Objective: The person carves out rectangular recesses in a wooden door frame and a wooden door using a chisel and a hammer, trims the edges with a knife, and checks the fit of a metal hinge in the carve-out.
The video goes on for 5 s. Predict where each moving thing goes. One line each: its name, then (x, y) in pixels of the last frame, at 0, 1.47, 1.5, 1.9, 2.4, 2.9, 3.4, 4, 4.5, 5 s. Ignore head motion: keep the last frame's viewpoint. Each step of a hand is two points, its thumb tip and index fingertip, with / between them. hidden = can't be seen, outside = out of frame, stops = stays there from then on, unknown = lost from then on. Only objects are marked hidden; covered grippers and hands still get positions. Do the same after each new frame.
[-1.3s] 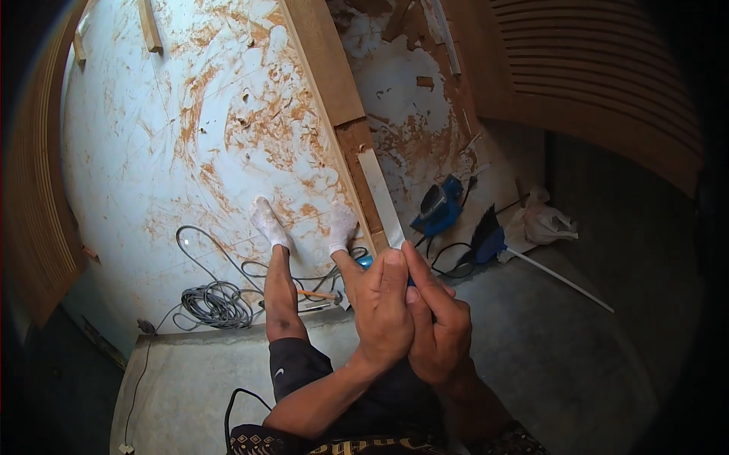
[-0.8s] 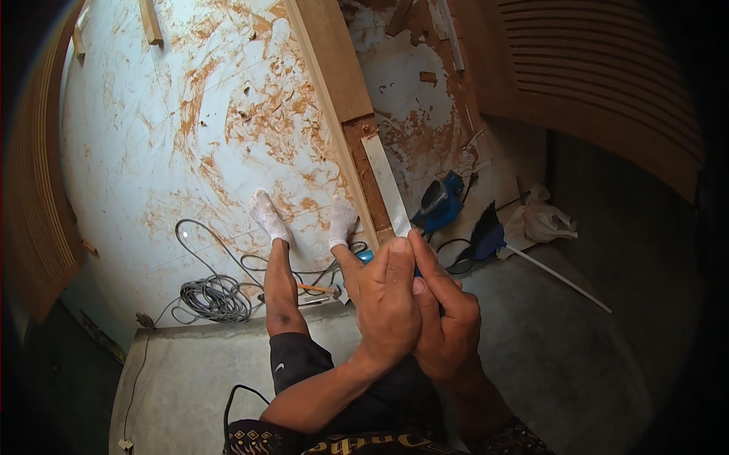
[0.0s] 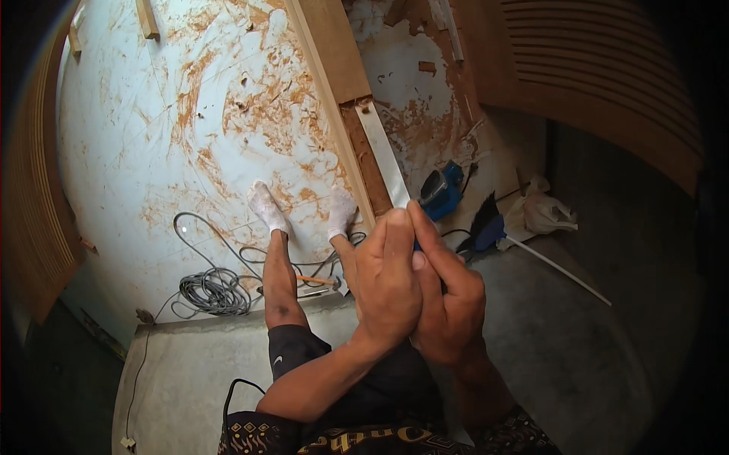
wide chisel with blue handle: (399, 197) (397, 263) (398, 269) (402, 263) (403, 262) (402, 264) (402, 245) (405, 263) (410, 261) (410, 252)
left hand: (395, 221)/(421, 245) (398, 282)/(424, 293) (398, 283)/(424, 293) (399, 275)/(427, 288) (407, 265)/(415, 270) (401, 276)/(427, 284) (399, 269)/(423, 278) (403, 274)/(424, 283) (409, 280)/(425, 287) (408, 267)/(422, 277)
right hand: (420, 258)/(414, 211) (414, 313)/(412, 277) (414, 315)/(412, 279) (415, 311)/(414, 274) (416, 307)/(414, 268) (417, 312)/(415, 274) (417, 305)/(415, 268) (422, 314)/(421, 277) (426, 313)/(423, 277) (427, 305)/(424, 267)

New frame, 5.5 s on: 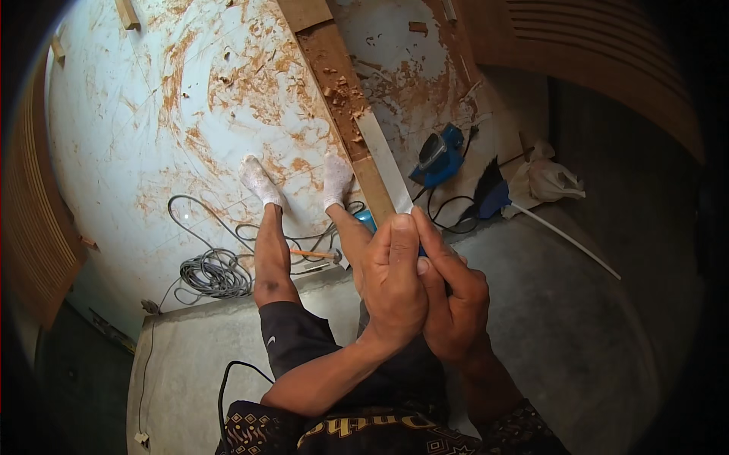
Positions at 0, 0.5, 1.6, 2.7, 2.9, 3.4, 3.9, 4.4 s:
wide chisel with blue handle: (401, 201) (399, 194) (395, 208) (380, 169) (398, 223) (397, 232) (389, 219) (395, 217)
left hand: (400, 219)/(420, 233) (399, 215)/(418, 231) (390, 226)/(421, 249) (383, 197)/(413, 224) (392, 234)/(426, 250) (392, 249)/(425, 259) (385, 234)/(420, 250) (390, 241)/(418, 249)
right hand: (427, 264)/(420, 215) (426, 259)/(418, 208) (413, 269)/(409, 222) (408, 254)/(402, 203) (414, 282)/(410, 236) (412, 287)/(410, 241) (406, 281)/(403, 234) (413, 281)/(409, 227)

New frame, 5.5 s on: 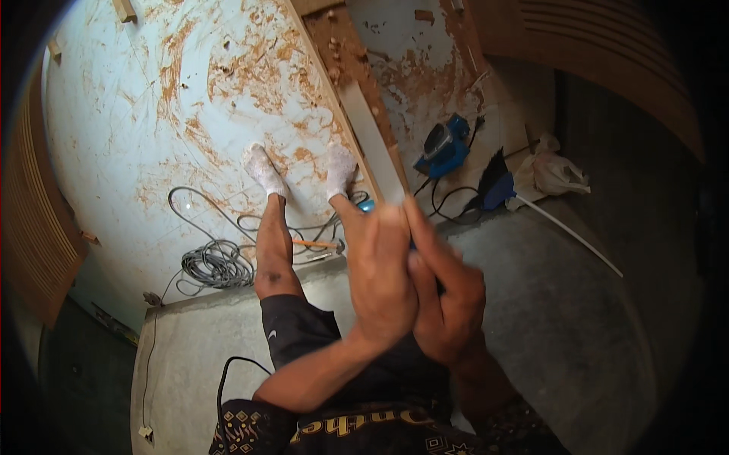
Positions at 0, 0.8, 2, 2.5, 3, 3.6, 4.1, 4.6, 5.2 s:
wide chisel with blue handle: (392, 190) (396, 204) (393, 196) (400, 210) (390, 194) (387, 174) (418, 199) (460, 188) (457, 196)
left hand: (389, 213)/(414, 229) (389, 225)/(428, 249) (388, 215)/(418, 231) (388, 218)/(425, 234) (387, 216)/(426, 238) (384, 194)/(417, 220) (295, 131)/(316, 143) (323, 84)/(307, 80) (386, 159)/(371, 86)
right hand: (416, 262)/(411, 207) (420, 271)/(415, 215) (418, 266)/(414, 209) (419, 274)/(415, 219) (413, 264)/(408, 207) (410, 247)/(407, 185) (432, 261)/(432, 215) (463, 260)/(471, 206) (456, 257)/(460, 213)

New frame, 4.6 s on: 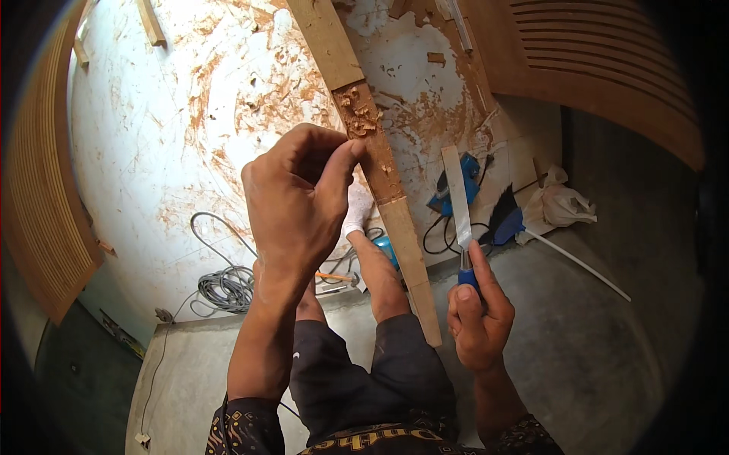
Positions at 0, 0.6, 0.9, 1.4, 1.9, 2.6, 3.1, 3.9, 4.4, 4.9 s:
wide chisel with blue handle: (462, 227) (461, 234) (483, 219) (421, 261) (417, 271) (406, 231) (417, 256) (414, 247) (403, 221) (422, 260)
left hand: (349, 142)/(336, 136) (400, 205)/(388, 144) (384, 210)/(374, 177) (408, 279)/(428, 271) (411, 281)/(446, 281) (406, 257)/(430, 271) (411, 259)/(446, 280) (404, 240)/(438, 261) (400, 229)/(438, 251) (419, 268)/(448, 290)
right hand: (464, 290)/(472, 243) (459, 287)/(463, 249) (473, 273)/(483, 236) (429, 320)/(431, 279) (431, 321)/(429, 283) (430, 291)/(424, 253) (434, 307)/(431, 267) (432, 300)/(430, 258) (424, 284)/(419, 241) (438, 309)/(434, 270)

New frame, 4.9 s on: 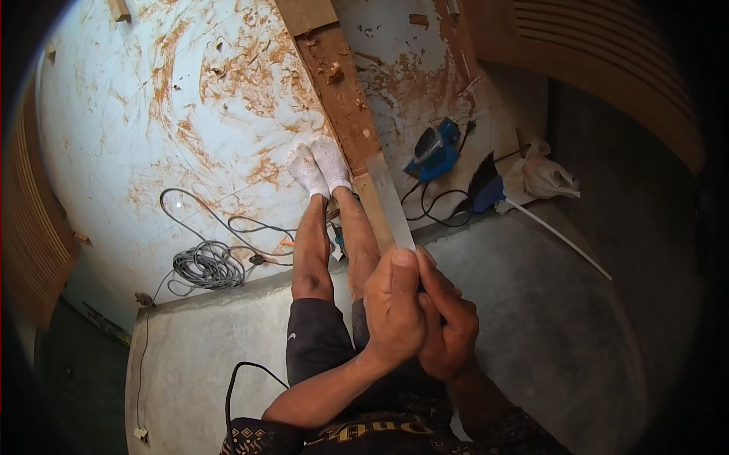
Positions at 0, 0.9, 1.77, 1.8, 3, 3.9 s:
wide chisel with blue handle: (403, 238) (398, 213) (395, 211) (395, 207) (388, 194) (394, 205)
left hand: (400, 248)/(433, 271) (391, 226)/(424, 240) (383, 224)/(419, 241) (384, 223)/(419, 240) (390, 215)/(417, 228) (389, 215)/(427, 227)
right hand: (422, 292)/(417, 249) (425, 277)/(417, 228) (419, 277)/(412, 228) (418, 276)/(412, 227) (417, 267)/(411, 217) (425, 273)/(417, 222)

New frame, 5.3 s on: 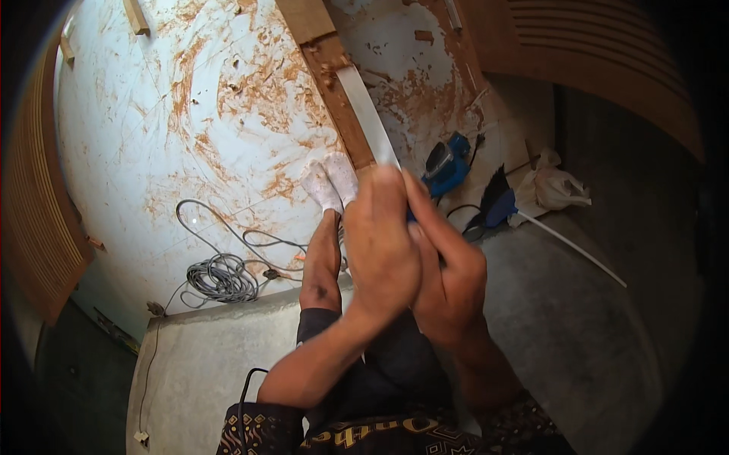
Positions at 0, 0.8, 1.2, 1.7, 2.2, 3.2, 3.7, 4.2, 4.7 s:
wide chisel with blue handle: (385, 156) (397, 191) (391, 190) (446, 194) (435, 216) (400, 246) (396, 242) (394, 236) (394, 232)
left hand: (387, 187)/(415, 211) (389, 203)/(422, 225) (382, 186)/(419, 209) (328, 204)/(322, 191) (291, 139)/(277, 117) (395, 259)/(424, 264) (389, 253)/(417, 266) (386, 247)/(414, 260) (387, 246)/(411, 253)
right hand: (416, 232)/(407, 184) (425, 262)/(417, 212) (415, 250)/(410, 197) (455, 256)/(449, 213) (446, 273)/(440, 236) (423, 307)/(416, 260) (419, 301)/(409, 256) (416, 297)/(409, 253) (416, 292)/(406, 248)

